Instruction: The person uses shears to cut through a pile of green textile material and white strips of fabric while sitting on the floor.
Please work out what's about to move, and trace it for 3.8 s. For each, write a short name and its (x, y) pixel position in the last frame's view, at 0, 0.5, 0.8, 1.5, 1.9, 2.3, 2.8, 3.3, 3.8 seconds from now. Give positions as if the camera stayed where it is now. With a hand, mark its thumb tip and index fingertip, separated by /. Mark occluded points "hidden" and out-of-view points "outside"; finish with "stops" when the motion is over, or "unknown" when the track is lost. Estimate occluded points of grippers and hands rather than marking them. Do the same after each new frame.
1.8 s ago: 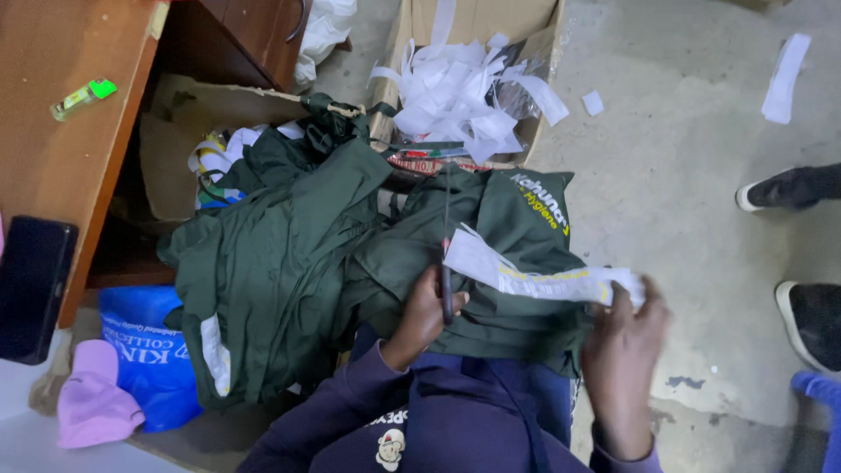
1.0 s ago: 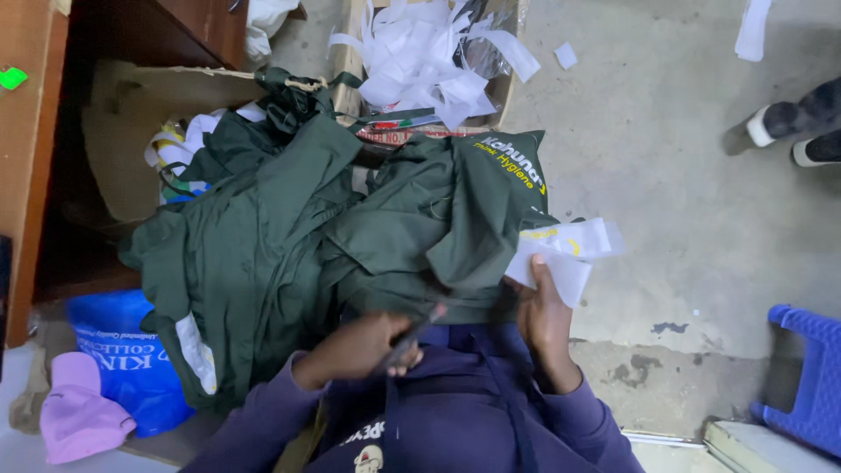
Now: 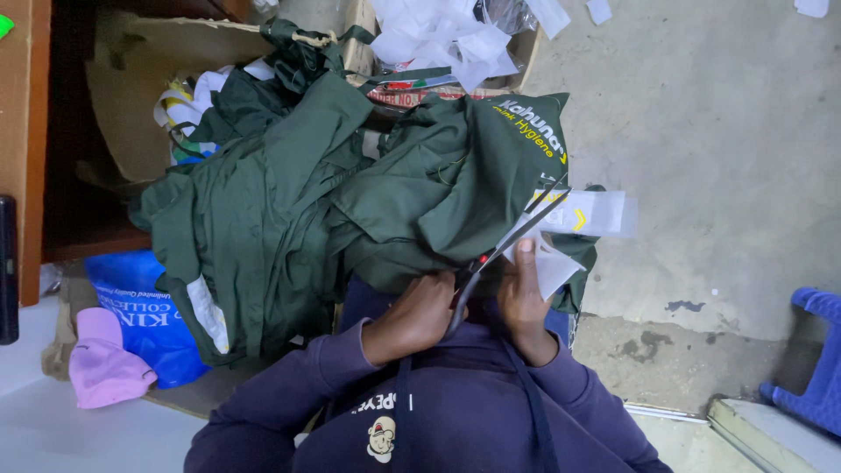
black-handled shears: (484, 261) (506, 195) (532, 153) (495, 189) (534, 190) (565, 209) (543, 209) (546, 191) (202, 293)
dark green apron with logo: (440, 210) (444, 217) (461, 224) (488, 235) (495, 241) (504, 255) (496, 254) (434, 210) (254, 268)
small white fabric scrap: (555, 269) (489, 279) (596, 257) (649, 269) (582, 265) (583, 269) (574, 264) (543, 278) (515, 217)
left hand: (465, 304)/(454, 294) (506, 240)/(487, 228) (524, 202)/(513, 195) (445, 167)/(449, 155) (488, 153)/(497, 131) (527, 153)/(535, 142) (506, 168)/(495, 168) (491, 194)/(493, 182) (167, 313)/(163, 306)
right hand: (527, 246)/(528, 237) (471, 263)/(470, 251) (589, 239)/(605, 253) (625, 249)/(623, 247) (573, 282)/(570, 268) (577, 274)/(572, 259) (568, 274)/(562, 261) (543, 279)/(542, 276) (518, 221)/(506, 220)

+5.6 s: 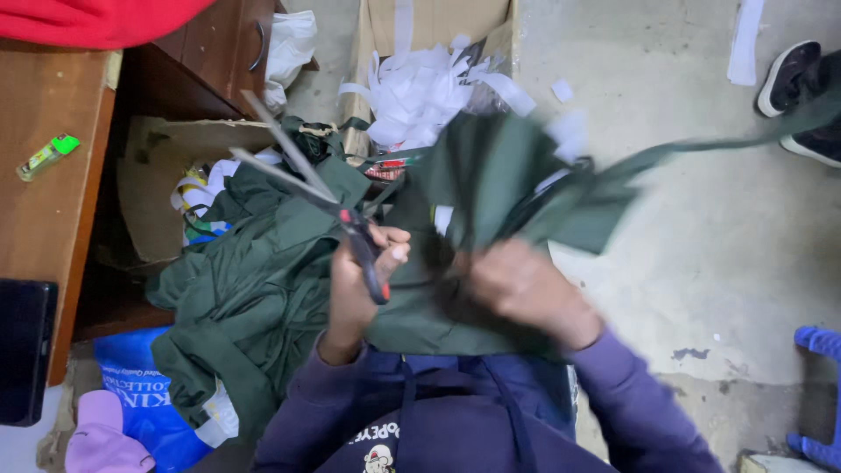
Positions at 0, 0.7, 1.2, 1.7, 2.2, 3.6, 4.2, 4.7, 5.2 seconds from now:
black-handled shears: (346, 217) (476, 221) (327, 310) (398, 218) (447, 211) (490, 223) (317, 117) (395, 8) (410, 32)
dark green apron with logo: (493, 223) (469, 267) (452, 266) (459, 270) (460, 275) (461, 257) (480, 269) (468, 247) (470, 254)
long white fabric strip: hidden hidden hidden hidden hidden (433, 323) (388, 100) (427, 76) (430, 103)
left hand: (404, 249)/(385, 245) (478, 268)/(471, 259) (307, 348)/(305, 351) (392, 249)/(371, 248) (425, 255)/(418, 236) (465, 266)/(458, 258) (430, 187)/(398, 133) (423, 59)/(406, 53) (426, 68)/(414, 78)
right hand: (487, 281)/(468, 265) (520, 307)/(557, 298) (554, 300)/(567, 279) (489, 267)/(483, 254) (515, 218)/(518, 222) (468, 267)/(475, 267) (489, 275)/(495, 276) (488, 277)/(491, 280) (515, 269)/(515, 269)

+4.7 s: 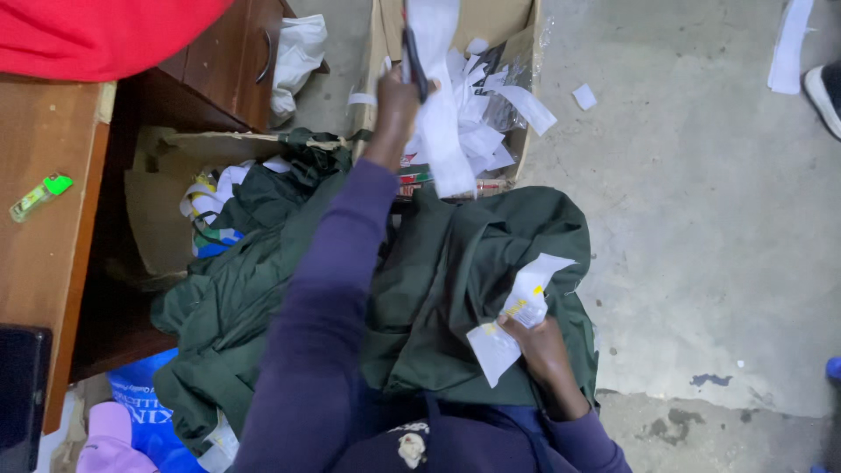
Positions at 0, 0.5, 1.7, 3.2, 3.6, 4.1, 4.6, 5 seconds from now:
black-handled shears: (407, 33) (423, 58) (435, 400) (402, 337) (409, 344) (427, 396) (430, 375) (445, 382)
dark green apron with logo: (480, 289) (482, 299) (457, 323) (472, 310) (459, 320) (433, 306) (429, 304) (420, 306)
long white fabric strip: (440, 112) (443, 139) (394, 187) stops
small white fabric scrap: hidden hidden (532, 347) hidden (528, 334) (492, 291) (496, 296) (501, 288)
left hand: (436, 87)/(418, 80) (440, 96)/(426, 106) (411, 464)/(405, 453) (419, 395)/(414, 385) (425, 413)/(419, 401) (410, 459)/(403, 455) (425, 442)/(417, 440) (431, 448)/(422, 436)
right hand: (501, 323)/(504, 325) (531, 320)/(530, 316) (528, 350)/(524, 318) (590, 322)/(545, 332) (525, 325)/(506, 335) (516, 274)/(502, 260) (521, 279)/(497, 263) (535, 268)/(504, 251)

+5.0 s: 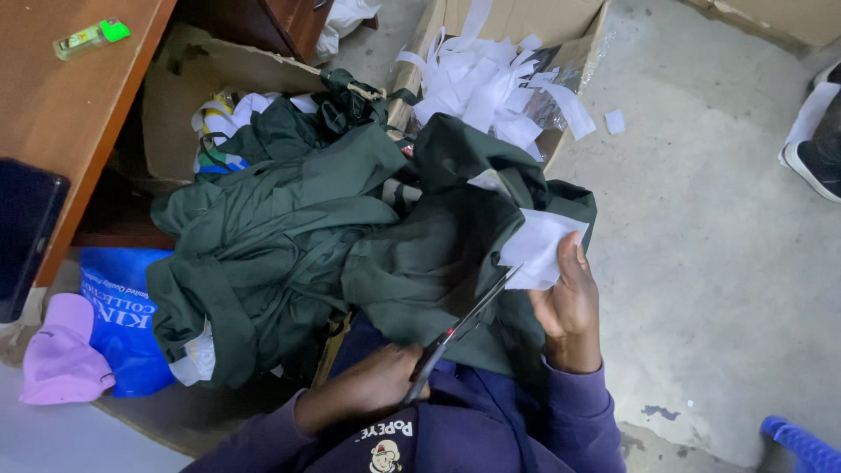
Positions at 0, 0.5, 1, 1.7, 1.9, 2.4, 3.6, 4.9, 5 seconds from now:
black-handled shears: (451, 334) (454, 319) (456, 331) (476, 303) (476, 302) (475, 292) (159, 294) (387, 270) (421, 264)
dark green apron with logo: (453, 250) (452, 249) (456, 255) (453, 250) (452, 250) (454, 243) (236, 257) stops
small white fabric scrap: (539, 250) (544, 247) (562, 254) (535, 269) (535, 269) (510, 281) (518, 312) hidden hidden
left hand: (425, 391)/(416, 379) (433, 380)/(423, 371) (431, 385)/(423, 364) (460, 354)/(448, 336) (458, 352)/(445, 334) (455, 341)/(441, 324) (93, 320)/(88, 301) (377, 307)/(373, 296) (414, 307)/(407, 291)
right hand: (580, 235)/(550, 215) (579, 237)/(553, 213) (591, 238)/(562, 229) (554, 254)/(528, 243) (552, 258)/(528, 246) (518, 270)/(489, 262) (521, 300)/(519, 322) (586, 233)/(580, 219) (553, 250)/(566, 220)

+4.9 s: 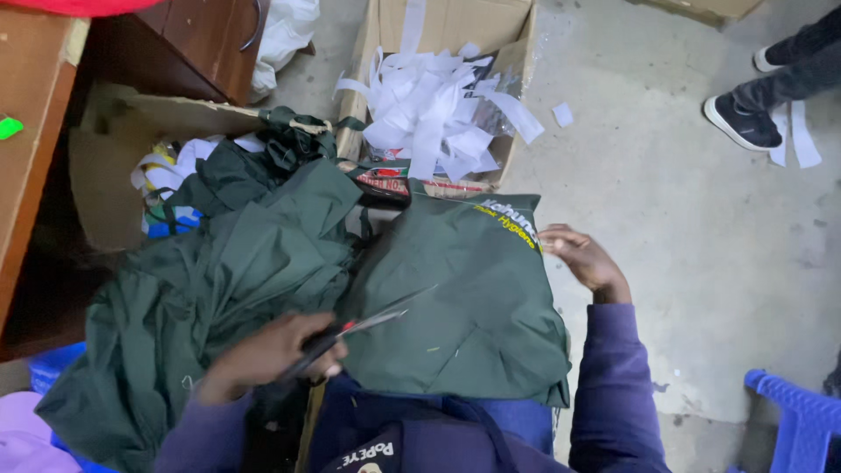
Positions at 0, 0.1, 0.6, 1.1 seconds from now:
black-handled shears: (348, 327) (382, 316) (473, 266) (491, 224)
dark green apron with logo: (460, 296) (469, 292) (434, 348) (447, 329)
left hand: (342, 370)/(338, 357) (380, 364)/(372, 346) (467, 317)/(445, 298) (475, 269)/(470, 240)
right hand: (546, 245)/(538, 230) (517, 267)/(525, 232) (439, 437)/(455, 441) (463, 372)/(460, 331)

